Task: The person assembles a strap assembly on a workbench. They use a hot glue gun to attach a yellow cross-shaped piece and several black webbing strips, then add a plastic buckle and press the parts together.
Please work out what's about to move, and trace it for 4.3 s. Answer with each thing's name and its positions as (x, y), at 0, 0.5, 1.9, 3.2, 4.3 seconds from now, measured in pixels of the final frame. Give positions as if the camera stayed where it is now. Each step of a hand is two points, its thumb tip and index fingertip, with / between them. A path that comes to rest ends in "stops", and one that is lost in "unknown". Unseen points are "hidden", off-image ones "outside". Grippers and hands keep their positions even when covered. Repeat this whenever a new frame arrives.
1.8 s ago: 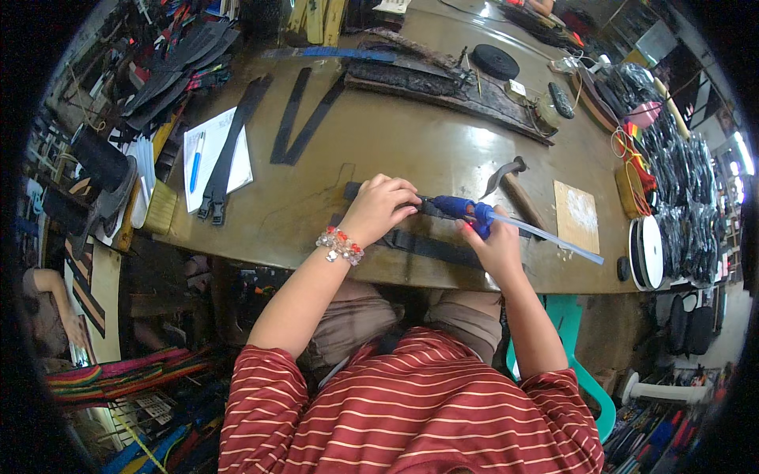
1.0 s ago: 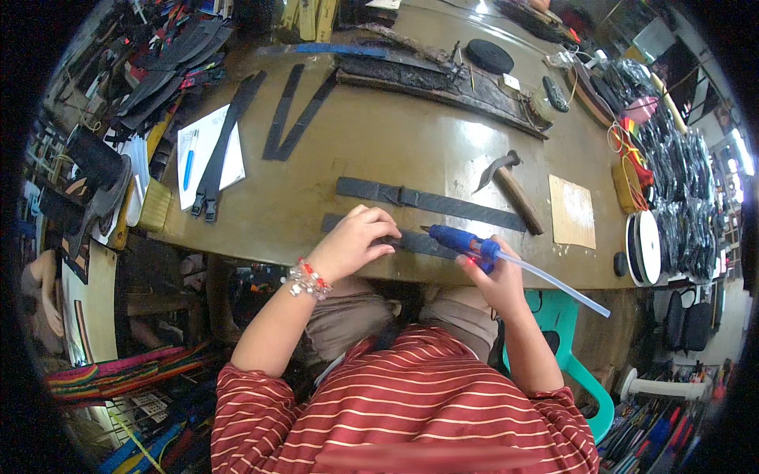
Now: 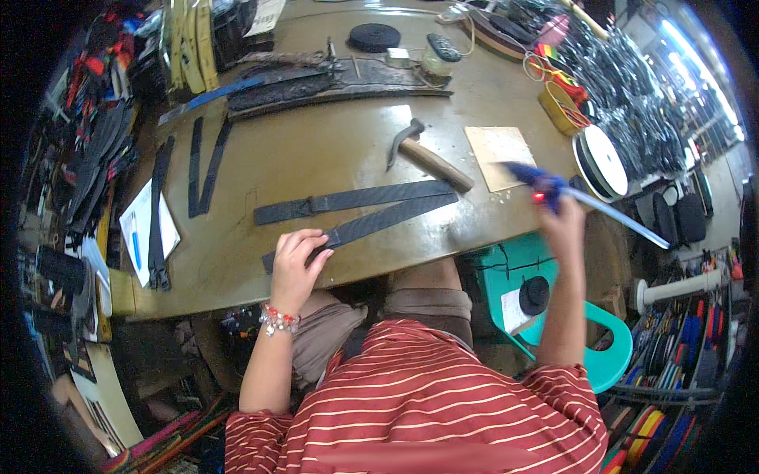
blue hot glue gun: (541, 184) (556, 141) (538, 150) stops
wooden-handled hammer: (428, 158) (428, 158) (428, 158) (371, 241) (373, 204)
wide black webbing strap with loop: (353, 199) (353, 199) (353, 199) (353, 199) (377, 193)
wide black webbing strap with loop: (362, 225) (369, 223) (367, 226) (384, 221) (371, 222)
left hand: (329, 253)/(323, 240) (323, 253)/(318, 239) (332, 251)/(325, 232) (313, 256)/(321, 242) (297, 215)/(288, 188)
right hand: (535, 203)/(539, 196) (550, 147)/(551, 151) (370, 255)/(356, 234) (394, 247)/(381, 210) (384, 234)/(375, 197)

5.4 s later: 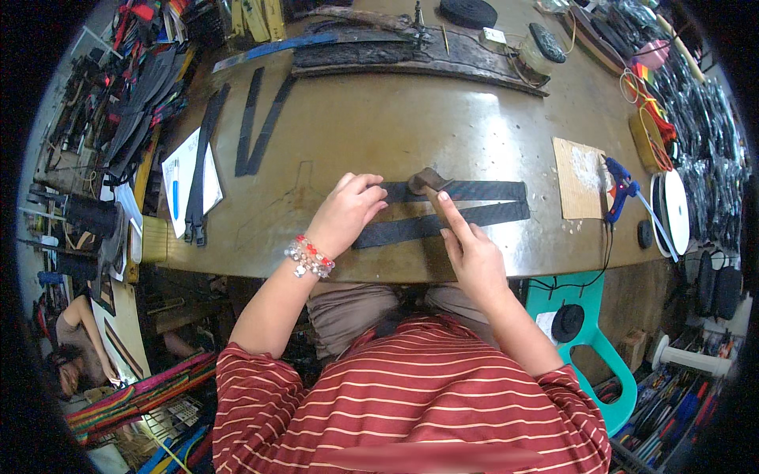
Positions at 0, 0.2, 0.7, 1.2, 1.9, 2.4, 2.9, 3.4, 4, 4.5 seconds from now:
wooden-handled hammer: (438, 203) (444, 202) (416, 176) (532, 149) stops
wide black webbing strap with loop: (452, 190) (451, 191) (448, 186) (427, 178) (282, 153) (274, 161) stops
wide black webbing strap with loop: (436, 223) (436, 223) (436, 223) (442, 204) (291, 160) (282, 175) stops
small roll of black webbing: (644, 235) (644, 235) (644, 235) (644, 235) (639, 229) (488, 279) (421, 214) (401, 186) (384, 182) (444, 124)
left hand: (381, 206)/(381, 194) (361, 205)/(372, 190) (372, 208)/(370, 189) (408, 214)/(409, 175) (268, 190)/(259, 166) (478, 282)/(488, 255) (409, 216)/(410, 206) (396, 175)/(395, 167) (375, 162)/(375, 155) (375, 113)/(380, 114)
right hand: (445, 235)/(445, 195) (445, 237)/(449, 193) (431, 202)/(427, 162) (488, 190)/(493, 167) (644, 223)/(651, 219) (507, 262)/(497, 244) (449, 197)/(446, 188) (565, 60)/(565, 59) (461, 71)/(468, 55) (414, 143)/(420, 98)

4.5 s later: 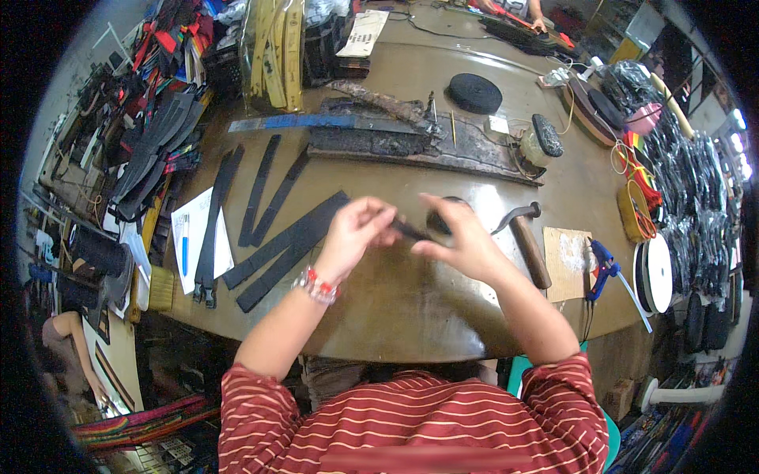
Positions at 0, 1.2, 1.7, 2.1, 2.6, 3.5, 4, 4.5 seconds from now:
short narrow black webbing strip: hidden (392, 126) (396, 128) (394, 127) (369, 137) stops
left hand: (386, 210)/(389, 210) (351, 123)/(340, 127) (351, 122)/(339, 126) (350, 121)/(339, 125) (327, 134)/(317, 139) (372, 119)/(363, 116) (369, 126)/(364, 124) (371, 127)/(366, 124)
right hand: (419, 243)/(427, 198) (450, 135)/(461, 145) (450, 135)/(461, 146) (450, 136)/(461, 145) (493, 133)/(490, 139) (458, 122)/(468, 125) (450, 132)/(462, 143) (453, 139)/(464, 144)

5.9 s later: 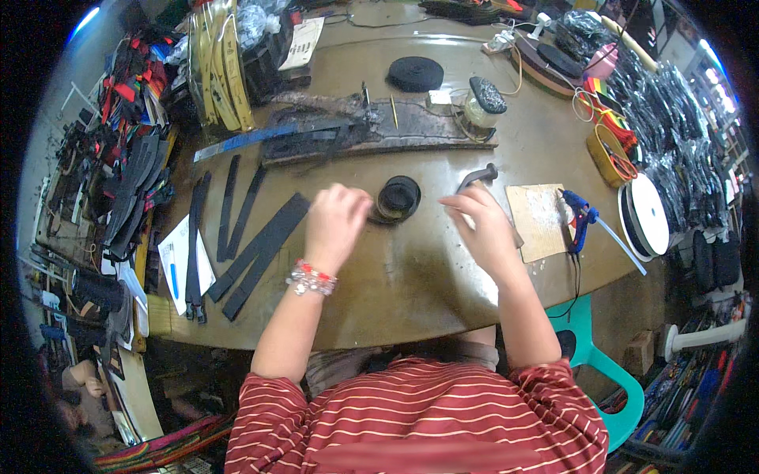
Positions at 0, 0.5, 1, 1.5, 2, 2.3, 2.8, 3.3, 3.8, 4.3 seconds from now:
small roll of black webbing: (398, 197) (403, 191) (403, 218) (404, 220) (402, 203) (400, 202) (399, 203) (544, 316) (561, 346) hidden
left hand: (377, 210)/(369, 204) (429, 195)/(426, 199) (380, 214)/(374, 214) (401, 204)/(397, 202) (395, 211)/(395, 202) (395, 212)/(395, 204) (396, 211)/(392, 206) (418, 250)/(421, 237) (336, 344)/(333, 331) (306, 301)/(303, 301)
right hand: (454, 208)/(447, 197) (456, 186)/(455, 173) (401, 247)/(400, 222) (412, 248)/(401, 231) (516, 101)/(516, 99) (511, 93)/(515, 96) (414, 194)/(415, 190) (545, 319)/(545, 296) (577, 346)/(576, 351) (521, 259)/(522, 250)

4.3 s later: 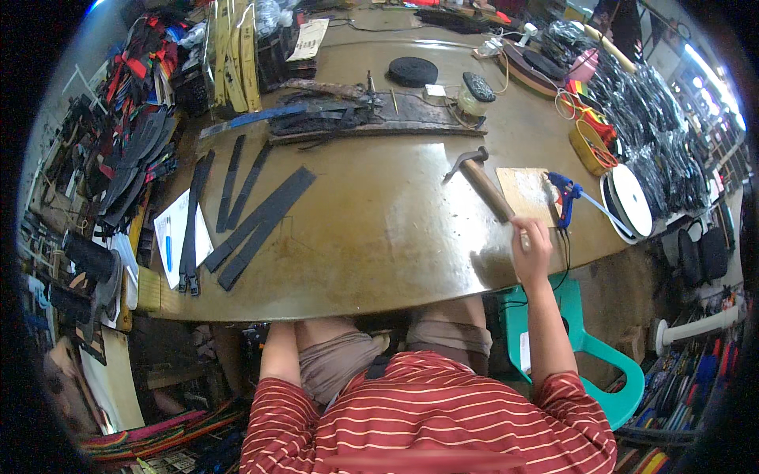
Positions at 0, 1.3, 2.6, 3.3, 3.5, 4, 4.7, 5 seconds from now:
wooden-handled hammer: (484, 186) (475, 162) (477, 173) stops
wooden drawer: hidden hidden hidden (361, 328) (362, 348) (368, 348) stops
left hand: (299, 290)/(295, 292) (339, 237)/(341, 233) (252, 327)/(244, 323) (257, 343)/(260, 335) (262, 343)/(271, 338) (350, 284)/(339, 263) (342, 271)/(333, 257) (344, 272)/(335, 259)
right hand: (514, 232)/(514, 223) (477, 174)/(474, 159) (431, 248)/(427, 241) (401, 368)/(413, 344) (403, 379)/(417, 361) stops

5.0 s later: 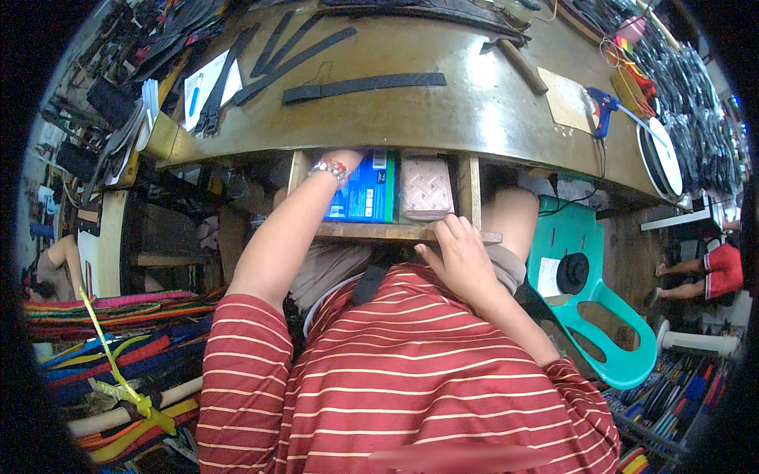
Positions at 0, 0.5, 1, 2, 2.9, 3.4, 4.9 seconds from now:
left hand: (372, 136)/(365, 127) (375, 131)/(369, 124) (374, 141)/(369, 135) (373, 128)/(370, 125) (361, 166)/(360, 159) (359, 174)/(352, 162) (379, 63)/(383, 53)
right hand: (420, 249)/(433, 232) (422, 248)/(435, 234) (422, 248)/(436, 234) (373, 163)/(390, 156) (381, 163)/(395, 152) (386, 164)/(399, 168) (539, 22)/(527, 16)

